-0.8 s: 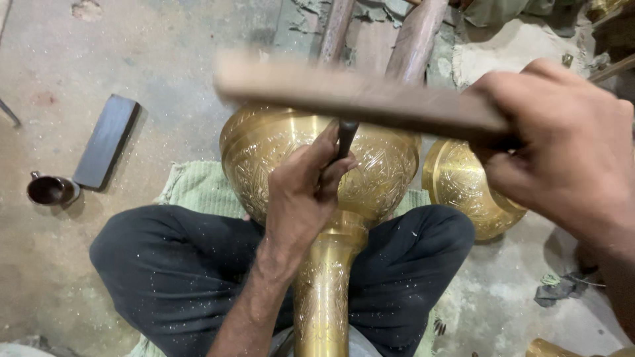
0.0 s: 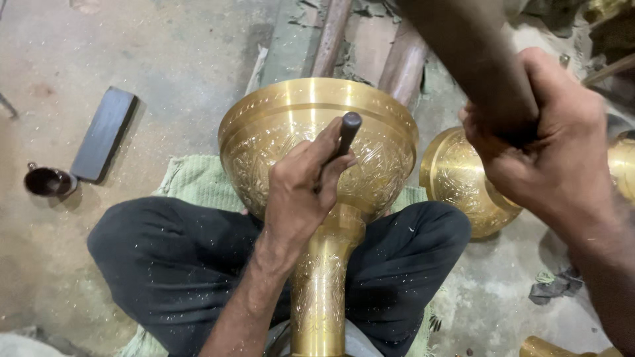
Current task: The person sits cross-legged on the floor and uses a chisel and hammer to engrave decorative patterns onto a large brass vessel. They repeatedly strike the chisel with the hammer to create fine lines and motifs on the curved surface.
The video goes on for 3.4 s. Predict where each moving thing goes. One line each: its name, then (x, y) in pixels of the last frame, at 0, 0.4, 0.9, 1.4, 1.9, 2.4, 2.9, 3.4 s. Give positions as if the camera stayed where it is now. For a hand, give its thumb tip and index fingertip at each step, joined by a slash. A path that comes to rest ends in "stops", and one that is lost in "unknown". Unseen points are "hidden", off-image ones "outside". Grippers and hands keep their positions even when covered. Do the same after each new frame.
wooden hammer stick: (474, 55) (372, 98) (387, 110) (432, 115) (468, 129) (489, 165) (458, 166) (450, 145)
dark metal chisel: (342, 142) (345, 145) (354, 150) (372, 154) (382, 159) (388, 169) (390, 170) (375, 161)
left hand: (349, 159)/(343, 130) (347, 159)/(347, 125) (345, 161)/(359, 139) (360, 166)/(375, 147) (362, 164)/(393, 144) (370, 170)/(399, 158) (368, 169)/(402, 157) (359, 179)/(379, 150)
right hand: (471, 123)/(477, 99) (478, 137)/(476, 109) (473, 151)/(476, 129) (474, 170)/(484, 155) (479, 191)/(490, 175) (470, 203)/(483, 196) (466, 212)/(476, 205) (479, 207)/(492, 191)

